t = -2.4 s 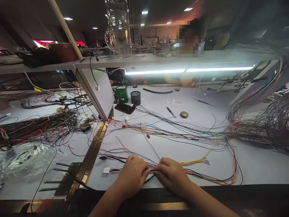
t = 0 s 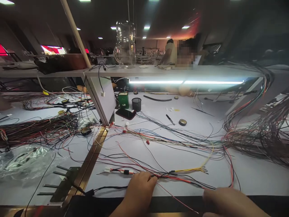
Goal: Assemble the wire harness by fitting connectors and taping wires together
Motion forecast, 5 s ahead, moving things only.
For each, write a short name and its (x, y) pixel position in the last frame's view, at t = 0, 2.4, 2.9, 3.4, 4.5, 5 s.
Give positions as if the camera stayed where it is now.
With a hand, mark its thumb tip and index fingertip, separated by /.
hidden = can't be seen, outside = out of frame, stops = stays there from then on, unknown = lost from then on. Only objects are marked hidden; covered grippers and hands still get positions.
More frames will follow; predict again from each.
thin black wire: (154, 158) (154, 158) (154, 158) (154, 158) (144, 149) (140, 147)
thin red wire: (176, 198) (166, 189) stops
left hand: (152, 184)/(157, 181) (161, 193)/(163, 193) (124, 141)/(125, 135) (117, 134)/(118, 134) (143, 140)/(143, 141) (130, 136)/(130, 133)

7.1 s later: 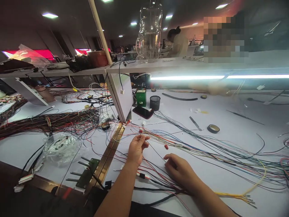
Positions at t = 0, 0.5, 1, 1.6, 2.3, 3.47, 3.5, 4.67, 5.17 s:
thin black wire: (157, 153) (161, 154) (162, 157) (162, 154) (157, 147) (160, 155) (160, 155) (160, 159) (160, 159)
left hand: (145, 136)/(144, 137) (145, 135)/(145, 136) (144, 139)/(145, 140) (149, 138)/(148, 137) (146, 136)/(145, 136) (145, 137)/(144, 138) (145, 137)/(144, 138) (130, 111)/(131, 108) (147, 131)/(148, 125)

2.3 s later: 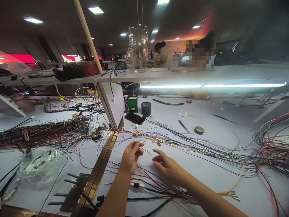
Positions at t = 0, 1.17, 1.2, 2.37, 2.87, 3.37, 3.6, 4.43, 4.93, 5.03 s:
small white plastic connector: hidden hidden hidden hidden hidden (191, 174) (172, 173) (126, 171) (122, 184) (120, 180)
thin black wire: (150, 154) (153, 162) (153, 161) (153, 166) stops
left hand: (139, 143)/(138, 143) (138, 144)/(137, 146) (138, 144)/(137, 146) (122, 119)/(123, 116) (139, 138)/(140, 133) (159, 195)/(162, 181) (146, 191)/(148, 199) (127, 170)/(129, 166) (119, 185)/(125, 179) (119, 182)/(125, 174)
right hand: (156, 163)/(153, 151) (177, 156)/(172, 154) (174, 155)/(169, 153) (158, 139)/(149, 130) unknown

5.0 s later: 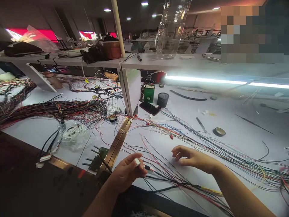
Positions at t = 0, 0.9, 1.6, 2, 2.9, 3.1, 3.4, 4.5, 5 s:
small white plastic connector: (137, 161) (139, 156) (142, 159) (145, 159) (146, 164) (146, 164) (145, 162) (139, 149) (139, 149)
thin black wire: (165, 157) (160, 154) (151, 154) (150, 162) hidden hidden hidden (165, 162) (163, 161)
left hand: (136, 162)/(141, 157) (138, 156)/(140, 154) (142, 158)/(142, 154) (143, 158)/(142, 156) (145, 162)/(144, 161) (144, 162)/(147, 161) (146, 161)/(147, 158) (137, 147)/(139, 146) (138, 147)/(140, 146)
right hand: (180, 165)/(172, 156) (169, 160)/(165, 156) (153, 156)/(150, 154) (154, 163)/(152, 164) (151, 165)/(150, 169) (151, 165)/(149, 168) (150, 166)/(147, 172) unknown

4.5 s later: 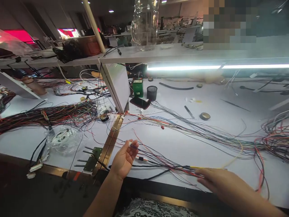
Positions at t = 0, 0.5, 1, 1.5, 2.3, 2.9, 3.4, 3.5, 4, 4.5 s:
small white plastic connector: (131, 143) (130, 143) (134, 143) (131, 142) (127, 150) stops
thin blue wires: (199, 128) (199, 128) (199, 128) (199, 128) (197, 120) (184, 122) (198, 108) (199, 111) (204, 123) (191, 140)
thin black wire: (156, 151) (154, 151) (163, 153) (161, 151) hidden hidden hidden hidden hidden hidden
left hand: (129, 142)/(131, 141) (130, 141)/(131, 140) (133, 141)/(134, 141) (132, 143)/(132, 141) (183, 143)/(185, 142) (159, 114)/(161, 113) (148, 111)/(154, 113) (147, 111)/(154, 113) (173, 117)/(178, 123) (169, 104)/(172, 109)

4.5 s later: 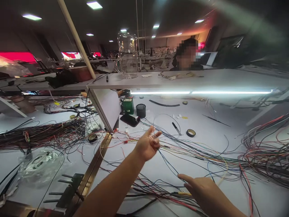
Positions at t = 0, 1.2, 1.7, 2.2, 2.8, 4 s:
thin blue wires: (169, 164) (156, 159) (155, 160) (154, 162) (154, 161) (166, 161)
left hand: (151, 125)/(154, 129) (56, 121)/(66, 122) (74, 132)/(74, 131) (69, 134)/(71, 132) (87, 132)/(89, 131) (159, 156)/(160, 159)
right hand: (188, 185)/(180, 176) (175, 165)/(173, 167) (173, 167)/(171, 167) (172, 167)/(172, 166) (171, 168)/(170, 167) (162, 142)/(163, 144)

